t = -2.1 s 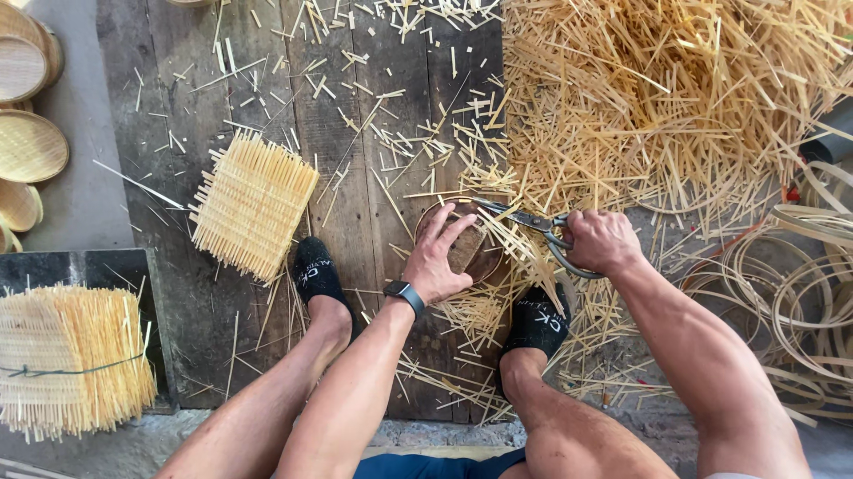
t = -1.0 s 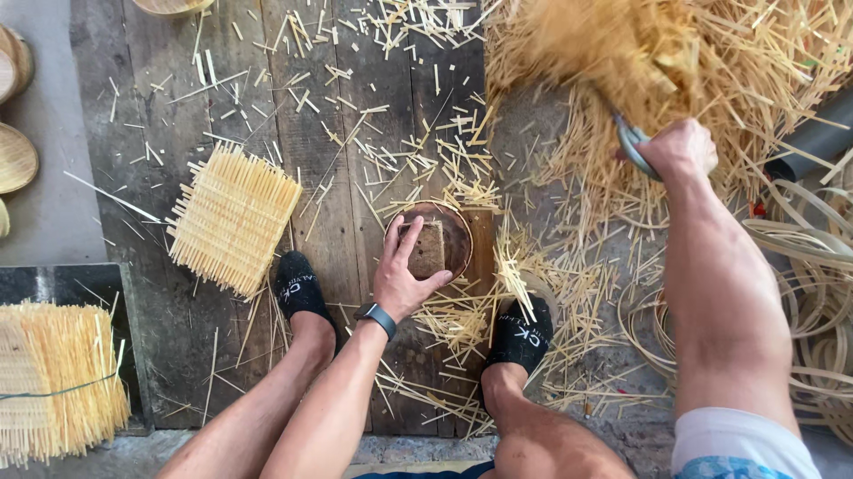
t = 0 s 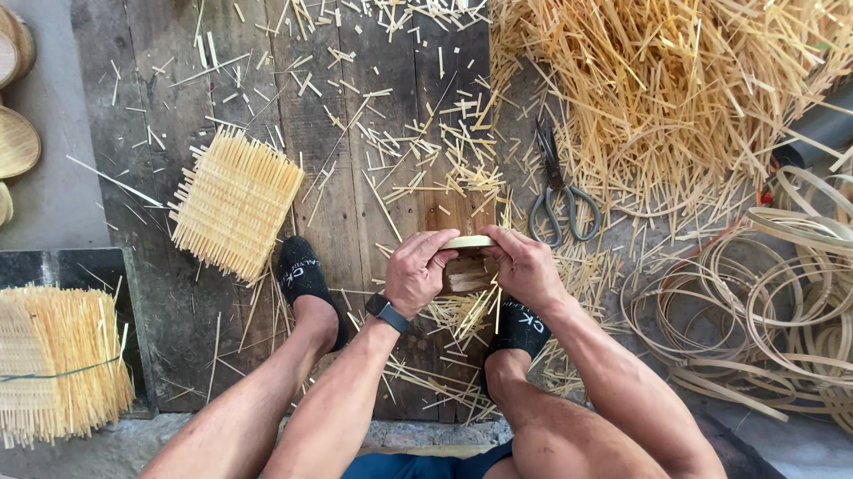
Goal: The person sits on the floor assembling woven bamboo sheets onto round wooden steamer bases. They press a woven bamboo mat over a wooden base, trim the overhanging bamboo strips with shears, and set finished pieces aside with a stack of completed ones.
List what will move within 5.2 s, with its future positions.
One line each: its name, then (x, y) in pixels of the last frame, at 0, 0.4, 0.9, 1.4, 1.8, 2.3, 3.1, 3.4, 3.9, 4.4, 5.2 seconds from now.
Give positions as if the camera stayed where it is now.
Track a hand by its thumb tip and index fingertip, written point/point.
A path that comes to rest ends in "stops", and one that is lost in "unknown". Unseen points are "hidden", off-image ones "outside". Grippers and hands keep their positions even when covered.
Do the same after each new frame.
round wooden mold with block handle: (467, 270) hidden hidden hidden hidden hidden (460, 237) (469, 237) (468, 253) (487, 292) (496, 286)
round woven bamboo tray: (467, 243) (461, 249) (461, 259) (469, 251) (474, 258) (470, 258) (437, 240) (444, 233) (428, 243) (394, 205) outside
left hand: (453, 253)/(456, 231) (460, 304)/(466, 283) (427, 213)/(435, 236) (408, 217)/(426, 232) (443, 208)/(444, 233) (462, 237)/(445, 215) (431, 209)/(420, 199) (436, 224)/(430, 206) (391, 216)/(403, 221) (341, 190)/(360, 196) (422, 168)/(426, 206)
right hand: (490, 248)/(481, 229) (505, 237)/(502, 222) (476, 202)/(479, 217) (526, 228)/(508, 242) (475, 201)/(482, 213) (473, 254)/(494, 230) (447, 277)/(455, 241) (455, 252)/(495, 205) (475, 254)/(482, 228) (511, 289)/(498, 261) (524, 271)/(499, 252)

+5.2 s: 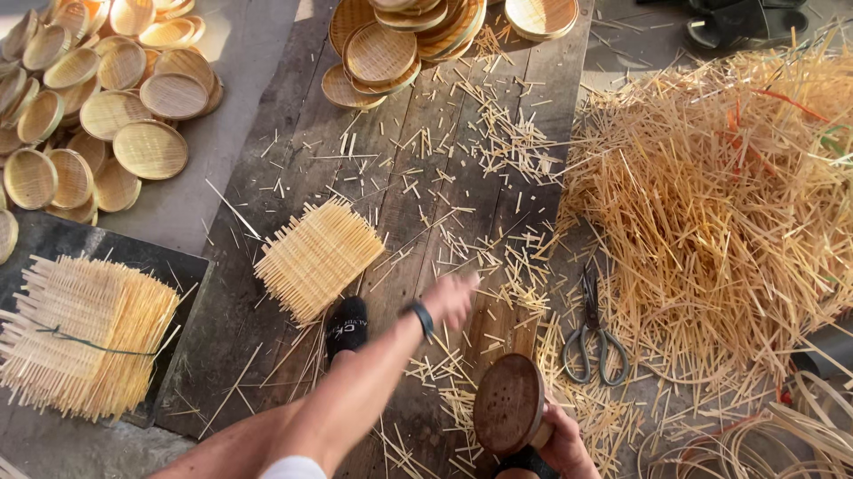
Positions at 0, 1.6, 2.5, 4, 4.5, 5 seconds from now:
square woven bamboo mat: (320, 259) (464, 322) (462, 349) (476, 350) stops
thin bamboo hoop: hidden hidden hidden (582, 454) (530, 412) (509, 338)
left hand: (476, 276)/(468, 309) (443, 373)/(445, 369) (413, 339)/(409, 325) (532, 341)/(552, 379) (497, 298)/(515, 342) (467, 277)/(466, 298)
right hand: (546, 399)/(523, 373) (552, 355)/(529, 349) (550, 361)/(561, 350) (559, 399)/(569, 384) (515, 353)/(531, 340) (593, 315)/(557, 332)

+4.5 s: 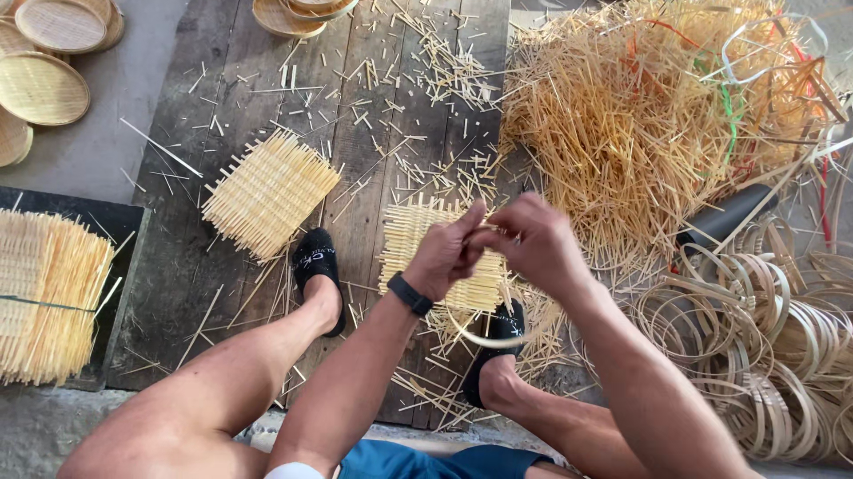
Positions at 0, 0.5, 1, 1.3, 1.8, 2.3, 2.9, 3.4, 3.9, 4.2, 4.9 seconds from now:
large metal shears: (533, 216) (533, 216) (533, 216) (533, 216) (533, 216) (533, 216) (533, 216) (533, 216) (533, 216) (533, 216) (538, 237)
square woven bamboo mat: (441, 255) (441, 255) (441, 255) (441, 255) (441, 255) (441, 255) (441, 255) (451, 250) (440, 268) stops
thin bamboo hoop: (496, 289) (472, 235) (455, 239) (443, 261) (432, 266) (435, 266) (438, 267) (447, 276) (441, 278) (437, 280) (433, 276)
left hand: (459, 199)/(477, 238) (431, 185)/(431, 205) (406, 190)/(415, 204) (404, 242)/(402, 237) (394, 256)/(388, 251) (398, 254)/(392, 251) (403, 258)/(396, 255) (442, 234)/(446, 227) (439, 236)/(437, 235) (432, 234)/(428, 242) (402, 322)/(417, 314)
right hand: (481, 238)/(493, 227) (540, 205)/(512, 224) (521, 224)/(507, 226) (482, 256)/(487, 250) (473, 262)/(479, 256) (475, 261)/(478, 255) (477, 263)/(482, 256) (412, 315)/(420, 260) (445, 241)/(447, 229) (444, 238)/(441, 242) (527, 281)/(540, 267)

